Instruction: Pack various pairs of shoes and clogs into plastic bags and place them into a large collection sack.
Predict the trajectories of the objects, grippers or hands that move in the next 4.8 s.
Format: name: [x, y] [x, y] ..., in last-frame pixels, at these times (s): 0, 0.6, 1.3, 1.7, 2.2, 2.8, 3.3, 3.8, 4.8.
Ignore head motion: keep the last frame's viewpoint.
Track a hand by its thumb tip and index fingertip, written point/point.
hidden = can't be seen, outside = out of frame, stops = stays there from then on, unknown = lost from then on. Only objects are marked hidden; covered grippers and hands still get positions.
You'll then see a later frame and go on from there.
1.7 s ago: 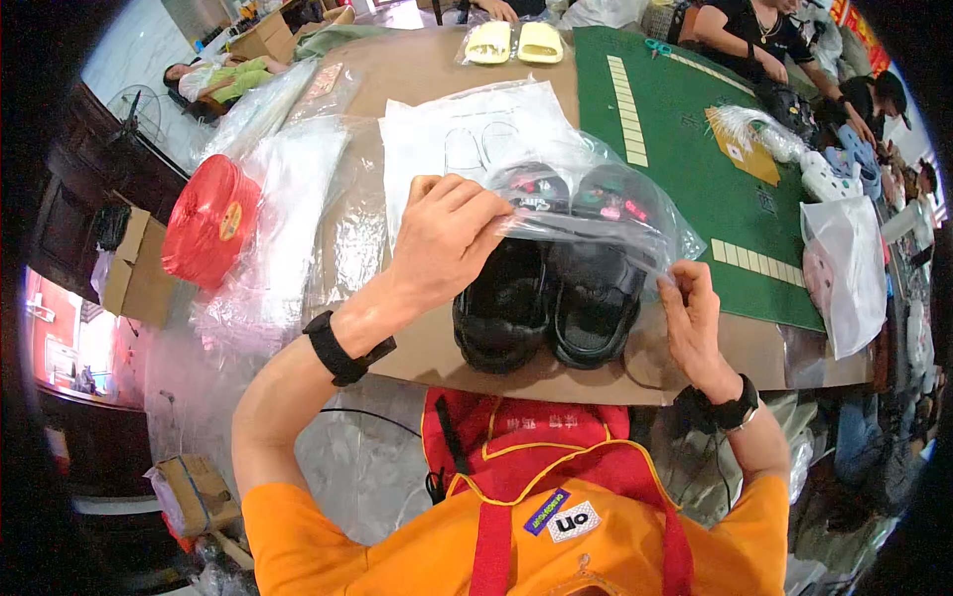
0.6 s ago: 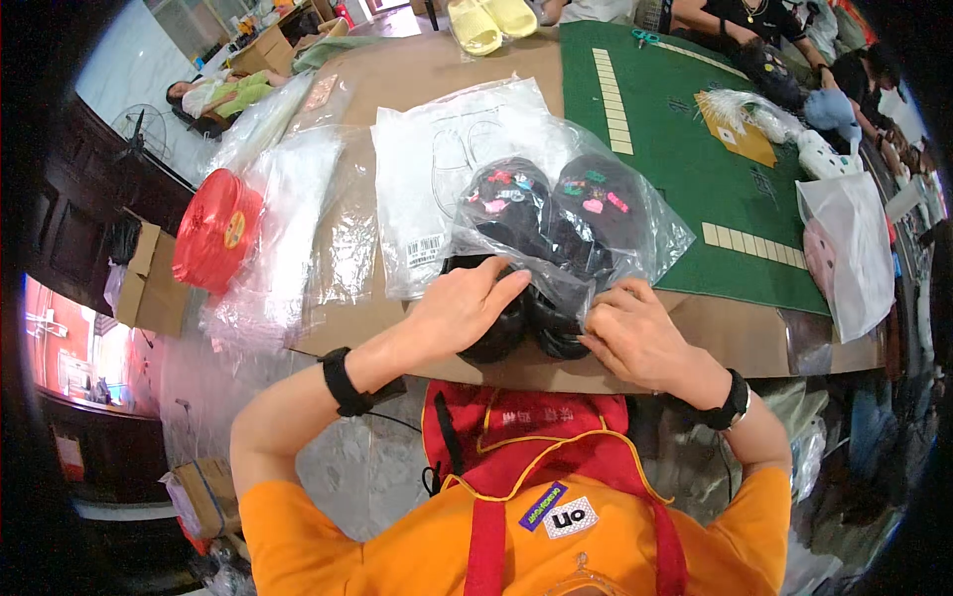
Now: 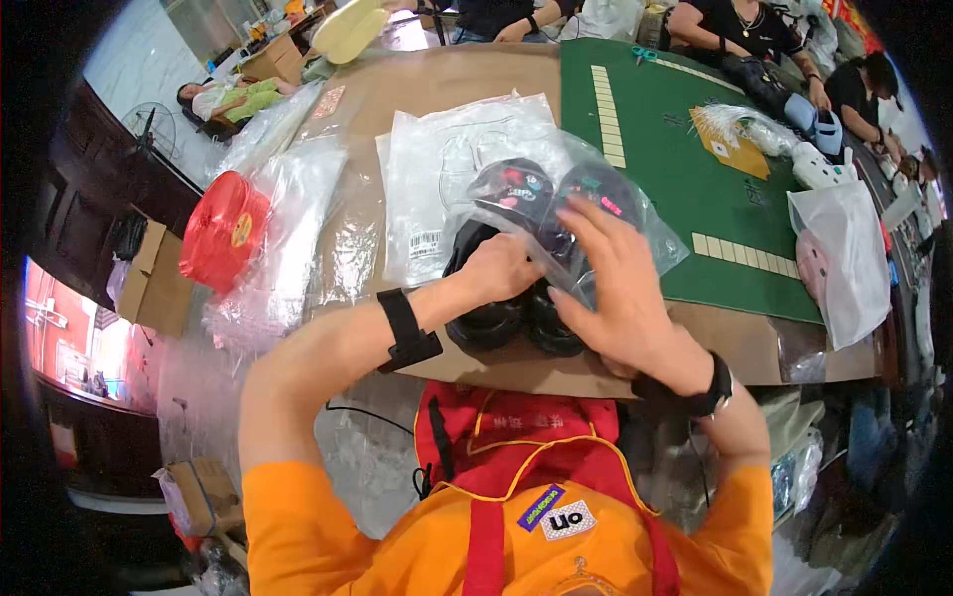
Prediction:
pair of black clogs with charms: [543, 246] [546, 220] [528, 255] [519, 245] [546, 244] [589, 263] [509, 235] [481, 229] [490, 222]
clear plastic bag: [570, 213] [563, 224] [526, 263] [499, 264] [552, 267] [588, 291] [506, 252] [477, 243] [490, 251]
left hand: [540, 272]/[537, 254] [512, 276]/[527, 256] [507, 299]/[499, 282] [478, 275]/[470, 275] [505, 287]/[517, 271] [528, 373]/[541, 336] [495, 250]/[468, 271] [482, 262]/[453, 244] [464, 310]/[498, 283]
right hand: [567, 284]/[570, 230] [367, 318]/[365, 309] [333, 332]/[351, 328] [446, 401]/[421, 370] [572, 223]/[550, 230] [554, 277]/[542, 263] [557, 355]/[542, 322] [578, 282]/[580, 287] [598, 335]/[592, 301]

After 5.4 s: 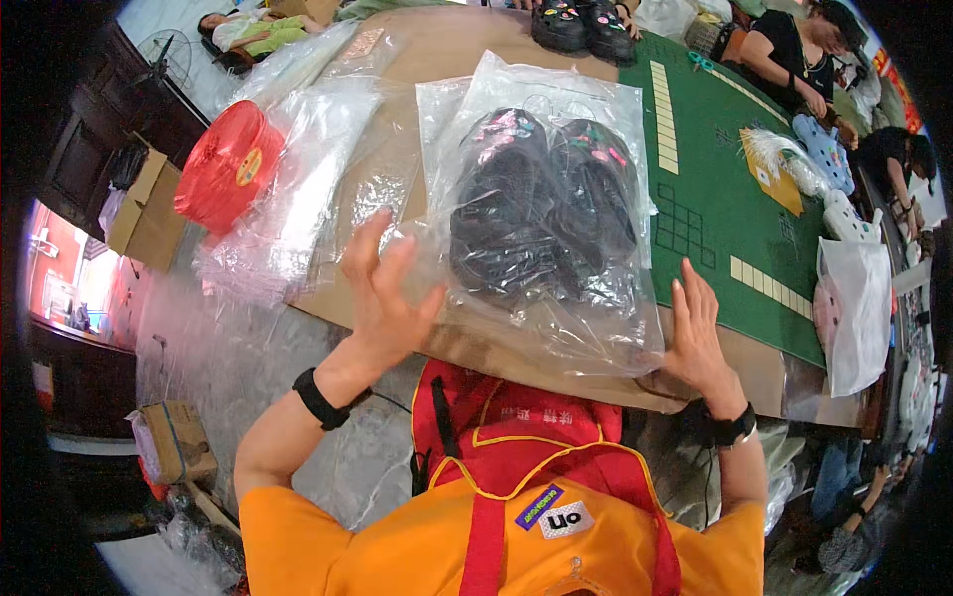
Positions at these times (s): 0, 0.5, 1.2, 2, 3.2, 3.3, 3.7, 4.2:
pair of black clogs with charms: [541, 206] [541, 206] [560, 196] [676, 261] [826, 512] [820, 507] [772, 451] [773, 472]
clear plastic bag: [543, 238] [533, 233] [573, 195] [741, 278] [832, 511] [825, 505] [776, 453] [776, 478]
left hand: [440, 283]/[432, 245] [402, 262]/[424, 256] [462, 265]/[472, 232] [576, 157]/[606, 124] [760, 358]/[796, 328] [754, 359]/[791, 333] [717, 377]/[737, 357] [713, 411]/[726, 400]
right hand: [639, 345]/[674, 277] [607, 311]/[597, 303] [671, 172]/[648, 157] [808, 248]/[806, 216] [842, 513]/[843, 513] [832, 510]/[834, 509] [743, 465]/[745, 463] [774, 496]/[779, 491]

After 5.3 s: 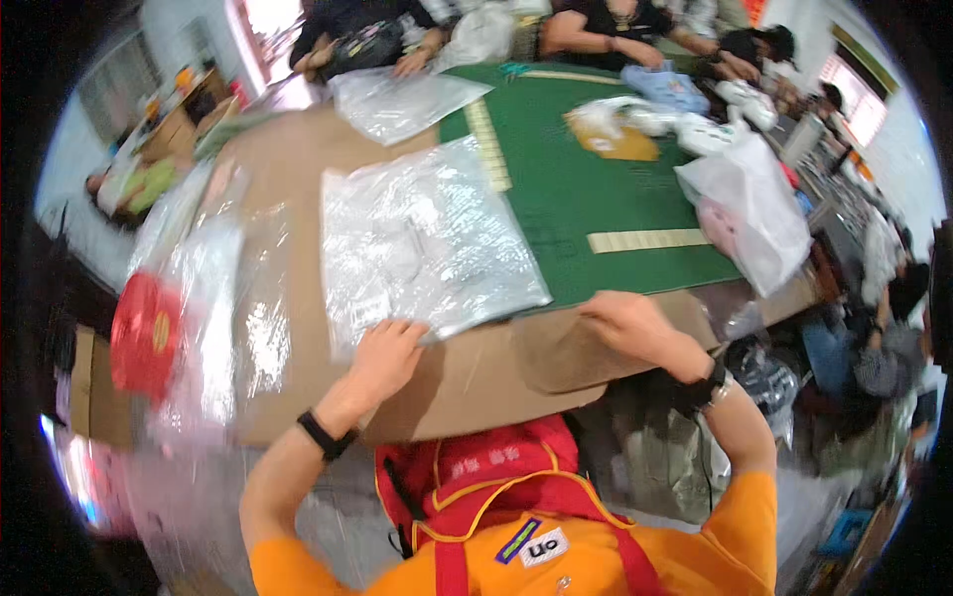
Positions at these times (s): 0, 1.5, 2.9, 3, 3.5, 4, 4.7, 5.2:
light blue clog with charms: [745, 134] [745, 134] [501, 91] [498, 92] [497, 136] [594, 282] [512, 185] [520, 196]
white fabric bag: [749, 209] [757, 163] [745, 162] stops
left hand: [417, 351]/[422, 329] [420, 348]/[422, 329] [401, 388]/[393, 346] [403, 388]/[395, 345] [402, 379]/[394, 332] [362, 356]/[361, 321] [377, 380]/[373, 339] [379, 383]/[373, 340]
right hand: [598, 322]/[588, 310] [772, 227]/[776, 216] [521, 91]/[539, 77] [523, 93]/[544, 78] [537, 142]/[561, 135] [652, 281]/[668, 261] [578, 162]/[577, 159] [570, 180]/[570, 166]

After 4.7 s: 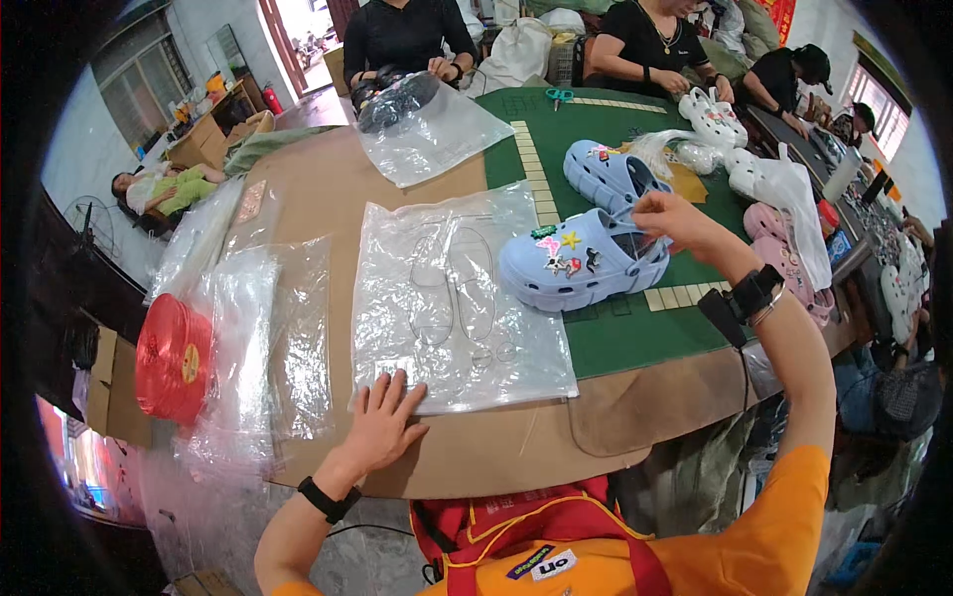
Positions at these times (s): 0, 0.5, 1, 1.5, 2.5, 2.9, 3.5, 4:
light blue clog with charms: [584, 261] [584, 260] [595, 221] [597, 222] [371, 392] [352, 422] [345, 427] [355, 420]
light blue clog with charms: [614, 179] [614, 179] [616, 174] [615, 174] [405, 302] [389, 380] [410, 380] [416, 374]
left hand: [423, 428]/[419, 387] [424, 432]/[419, 388] [423, 433]/[418, 390] [426, 432]/[420, 390] [392, 451]/[318, 388] [349, 448]/[314, 409] [362, 442]/[350, 425] [371, 379]/[373, 394]
right hand: [637, 217]/[635, 212] [623, 229]/[623, 213] [644, 215]/[658, 203] [632, 211]/[657, 198] [431, 352]/[458, 336] [452, 477]/[425, 447] [481, 426]/[467, 401] [478, 434]/[453, 390]

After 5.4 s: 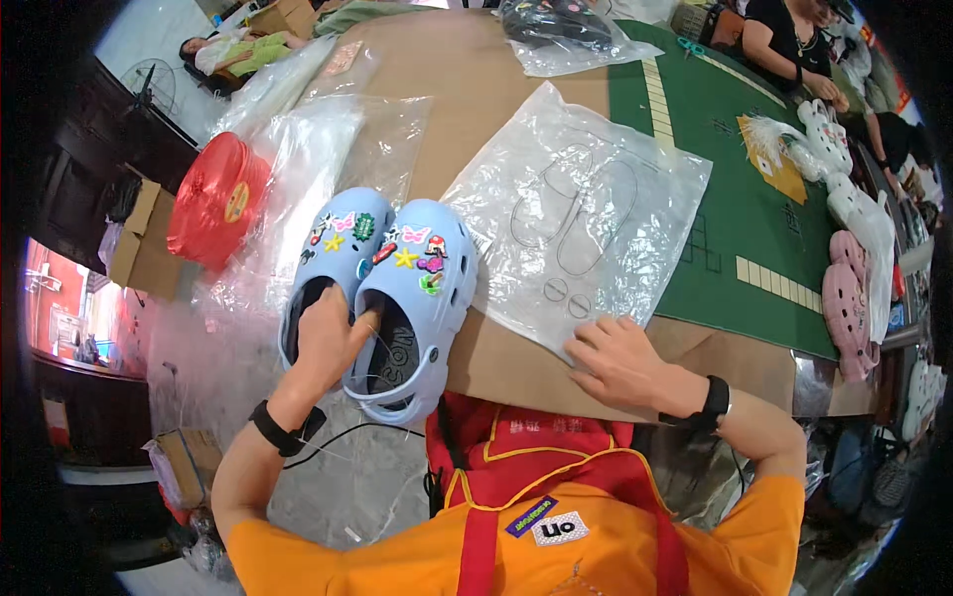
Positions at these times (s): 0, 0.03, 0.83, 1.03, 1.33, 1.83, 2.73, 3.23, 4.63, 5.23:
light blue clog with charms: [334, 268] [333, 269] [329, 265] [330, 266] [328, 265] [329, 265] [379, 226] [500, 300] [448, 269] [444, 277]
light blue clog with charms: [414, 305] [413, 306] [405, 305] [406, 305] [405, 305] [405, 305] [452, 317] [531, 403] [511, 355] [504, 360]
frosted zip bag with slipper print: [578, 221] [576, 220] [571, 217] [574, 218] [574, 219] [575, 219] [587, 196] [577, 189] [606, 221] [604, 219]
left hand: [369, 310]/[348, 299] [369, 311]/[347, 301] [357, 303]/[339, 282] [357, 303]/[341, 278] [357, 302]/[341, 274] [358, 301]/[343, 270] [375, 317]/[377, 277] [474, 369]/[491, 336] [506, 320]/[475, 305] [499, 321]/[481, 307]
right hand: [580, 376]/[577, 348] [577, 376]/[576, 352] [573, 373]/[581, 358] [575, 368]/[583, 351] [576, 369]/[577, 350] [592, 363]/[573, 349] [642, 301]/[634, 257] [636, 301]/[623, 250] [511, 267]/[499, 238] [489, 240]/[490, 232]

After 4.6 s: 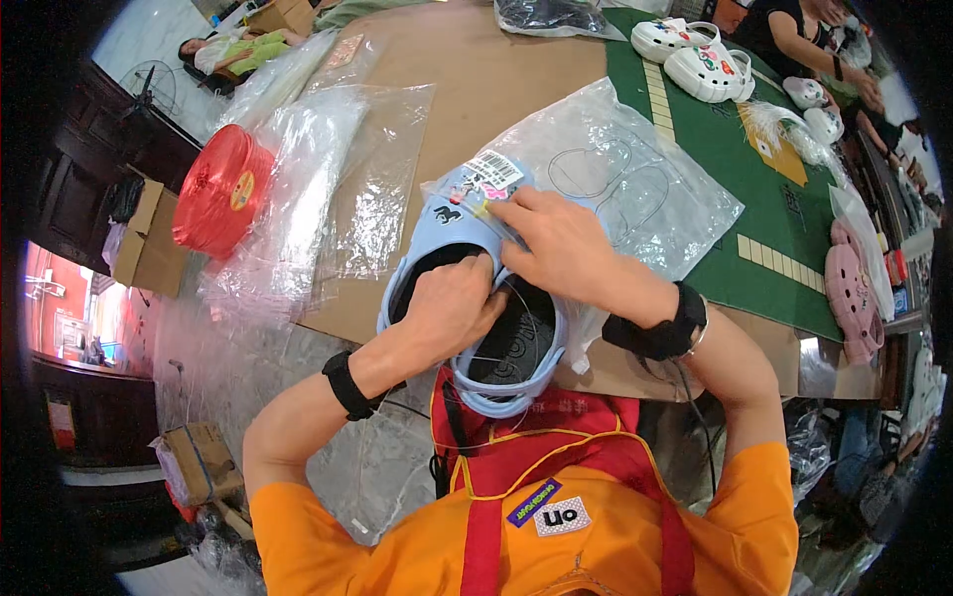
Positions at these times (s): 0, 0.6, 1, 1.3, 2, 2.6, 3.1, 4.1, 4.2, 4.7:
light blue clog with charms: [450, 246] [445, 254] [488, 216] [510, 226] [477, 237] [470, 241] [451, 175] [497, 153] [481, 199] [483, 211]
light blue clog with charms: [514, 331] [507, 336] [554, 296] [574, 295] [560, 267] [559, 263] [608, 154] [603, 165] [584, 215] [583, 223]
frosted zip bag with slipper print: [603, 194] [602, 193] [567, 178] [576, 192] [533, 183] [532, 180] [522, 210] [528, 190] [522, 229] [520, 246]
left hand: [508, 294]/[477, 281] [500, 296]/[483, 282] [506, 311]/[514, 276] [519, 286]/[512, 253] [459, 301]/[463, 266] [413, 248]/[417, 241] [345, 169]/[355, 159] [339, 207]/[348, 186] [356, 265]/[363, 250] [380, 287]/[377, 267]
right hand: [511, 240]/[499, 212] [489, 216]/[490, 209] [428, 291]/[417, 273] [447, 313]/[438, 301] [600, 351]/[612, 301] [602, 300]/[604, 287] [702, 141]/[691, 152] [683, 257]/[691, 249] [630, 344]/[640, 334] [608, 354]/[612, 338]

